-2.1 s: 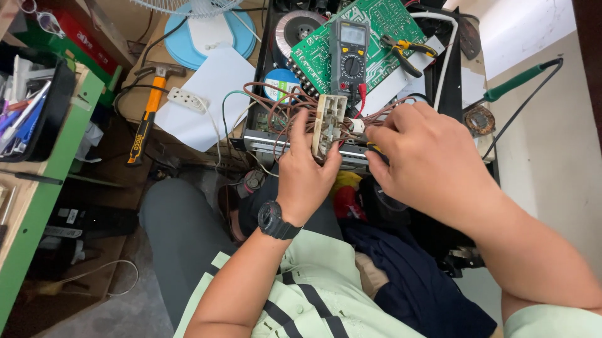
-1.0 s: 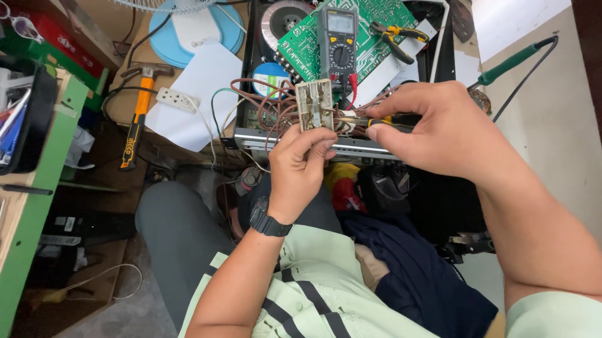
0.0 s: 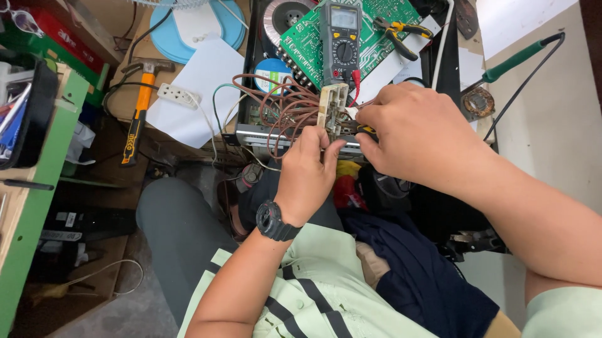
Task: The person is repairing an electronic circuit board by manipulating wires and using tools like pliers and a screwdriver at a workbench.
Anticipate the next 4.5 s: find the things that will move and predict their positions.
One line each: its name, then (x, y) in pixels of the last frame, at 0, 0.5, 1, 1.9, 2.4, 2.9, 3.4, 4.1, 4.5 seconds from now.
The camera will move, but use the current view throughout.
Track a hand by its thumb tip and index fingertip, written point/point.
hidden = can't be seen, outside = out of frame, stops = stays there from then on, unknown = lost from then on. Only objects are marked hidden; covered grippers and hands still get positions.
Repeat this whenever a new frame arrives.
beige electrical socket block: (332, 110) (320, 112) (316, 110) (326, 111) (329, 115) (321, 114) (328, 114) (335, 116) (330, 117)
yellow and black long-nose pliers: (367, 130) (346, 132) (339, 133) (373, 136) (372, 130) (359, 133) (376, 128) (380, 133) (357, 142)
left hand: (340, 144)/(323, 148) (333, 139)/(311, 139) (330, 137)/(306, 134) (334, 140)/(314, 140) stops
right hand: (362, 135)/(375, 130) (349, 136)/(355, 121) (342, 137)/(347, 122) (373, 140)/(374, 122) (371, 139)/(376, 129) (354, 138)/(361, 128) (376, 137)/(371, 118) (380, 144)/(377, 123) (360, 144)/(365, 132)

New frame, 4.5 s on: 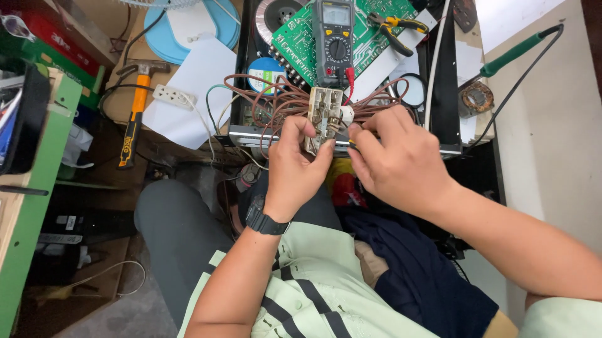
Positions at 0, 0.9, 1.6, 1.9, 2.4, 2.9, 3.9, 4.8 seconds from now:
beige electrical socket block: (324, 116) (330, 117) (329, 113) (326, 110) (329, 112) (323, 103) (306, 105) (300, 115)
yellow and black long-nose pliers: (351, 142) (354, 127) (352, 120) (347, 118) (346, 124) (386, 106) (348, 129) (351, 129)
left hand: (330, 143)/(311, 140) (333, 144)/(315, 138) (332, 140)/(312, 133) (329, 137)/(307, 130) (325, 135)/(311, 126) (325, 132)/(310, 117) (310, 130)/(307, 109) (296, 127)/(303, 114)
right hand: (355, 144)/(359, 132) (357, 126)/(359, 116) (351, 121)/(358, 109) (344, 123)/(350, 108) (343, 128)/(347, 112) (374, 125)/(378, 98) (329, 139)/(338, 126) (333, 136)/(338, 127)

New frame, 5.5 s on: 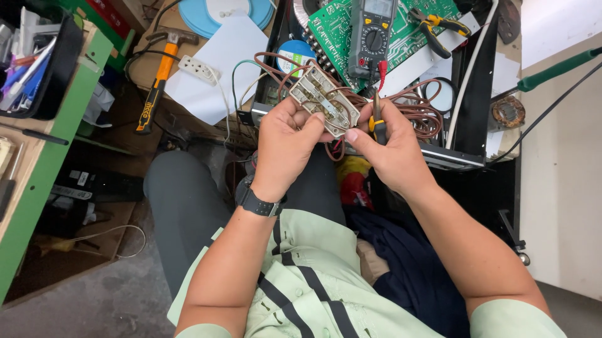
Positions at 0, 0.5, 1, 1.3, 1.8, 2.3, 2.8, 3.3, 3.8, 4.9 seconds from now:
beige electrical socket block: (325, 100) (319, 105) (320, 103) (334, 110) (341, 116) (344, 120) (333, 118) (346, 122) (346, 121) (331, 123)
yellow and black long-nose pliers: (376, 120) (371, 123) (370, 121) (382, 112) (384, 117) (385, 119) (384, 122) (387, 126) (387, 135) (373, 145)
left hand: (320, 113)/(325, 98) (318, 120)/(322, 98) (316, 119)/(318, 94) (326, 126)/(333, 110) (329, 133)/(332, 106) (330, 136)/(334, 109) (320, 132)/(325, 94) (333, 122)/(344, 115) (330, 115)/(347, 113) (331, 121)/(332, 108)
right hand: (352, 131)/(362, 120) (346, 135)/(356, 125) (346, 133)/(354, 123) (359, 121)/(366, 109) (363, 130)/(369, 119) (364, 134)/(372, 124) (359, 126)/(363, 116) (368, 127)/(364, 126) (362, 137)/(364, 135) (352, 137)/(350, 135)

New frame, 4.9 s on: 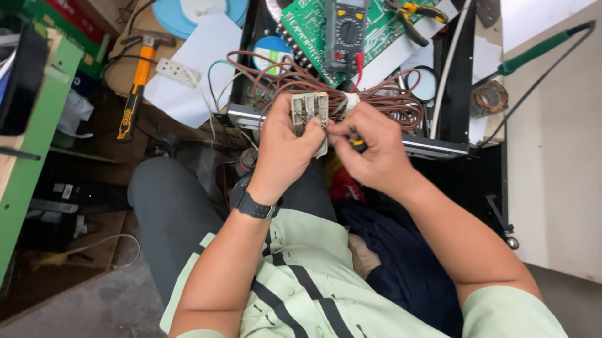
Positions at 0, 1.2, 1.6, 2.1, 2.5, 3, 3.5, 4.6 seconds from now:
beige electrical socket block: (310, 120) (326, 20) (386, 34) (373, 51) stops
yellow and black long-nose pliers: (356, 139) (398, 15) stops
left hand: (310, 118)/(311, 104) (322, 49)/(302, 2) (372, 51)/(377, 26) (351, 41)/(350, 23) (291, 119)/(319, 55) (111, 115)/(120, 56) (161, 148)/(162, 149) (287, 181)/(293, 151)
right hand: (333, 133)/(330, 131) (389, 24)/(392, 8) (412, 59)/(411, 42) (457, 35)/(442, 24) (336, 61)/outside (180, 224)/(149, 153) (255, 168)/(242, 154) (370, 180)/(352, 188)

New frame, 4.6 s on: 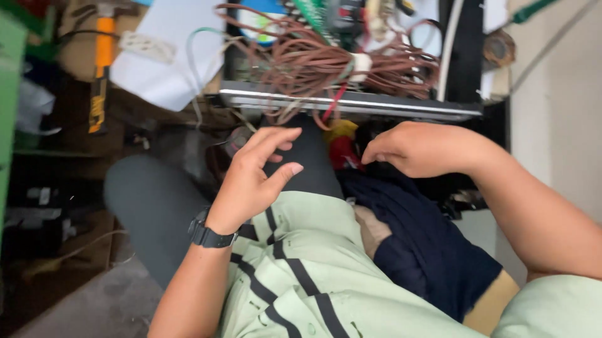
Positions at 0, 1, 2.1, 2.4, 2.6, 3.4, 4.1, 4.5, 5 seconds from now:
black soldering iron power cord: (541, 56) (518, 82) (494, 115) (495, 136) (485, 133) (485, 135) (479, 121) (497, 125) (463, 156)
left hand: (295, 166)/(299, 133) (368, 185)/(373, 170) (500, 127)/(502, 133) (459, 108)/(469, 98) (477, 118)/(481, 103) (471, 111)/(465, 99) (486, 83)/(469, 83) (467, 76)/(452, 76) (463, 79)/(446, 78)
right hand: (379, 155)/(361, 165) (481, 144)/(478, 144) (483, 123)/(471, 99) (477, 129)/(469, 124) (464, 135)/(462, 127) (496, 153)/(489, 145) (421, 136)/(418, 136) (523, 154)/(530, 148) (521, 233)/(469, 226)

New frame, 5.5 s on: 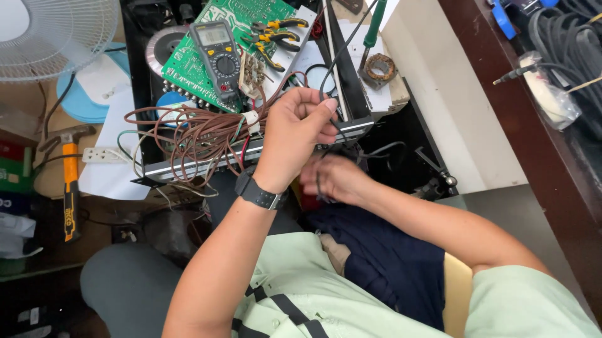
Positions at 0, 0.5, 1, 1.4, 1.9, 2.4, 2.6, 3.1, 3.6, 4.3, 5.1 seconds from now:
black soldering iron power cord: (343, 146) (347, 147) (340, 163) (350, 149) (286, 152) (342, 162) (382, 207) (342, 183) (281, 186) (342, 213) (336, 163)
left hand: (330, 101)/(326, 103) (317, 104)/(313, 102) (330, 112)/(320, 105) (341, 141)/(360, 133) (209, 166)/(213, 156) (270, 203)/(274, 190) (321, 229)/(337, 214) (337, 197)/(333, 157) (216, 211)/(226, 210) (285, 179)/(286, 169) (336, 158)/(348, 148)
right hand: (313, 164)/(305, 163) (366, 133)/(367, 123) (387, 135)/(382, 134) (345, 148)/(338, 143) (368, 151)/(354, 138) (385, 89)/(367, 93) (379, 144)/(345, 156) (350, 176)/(341, 177) (336, 171)/(326, 167) (365, 160)/(362, 150) (377, 145)/(369, 142)

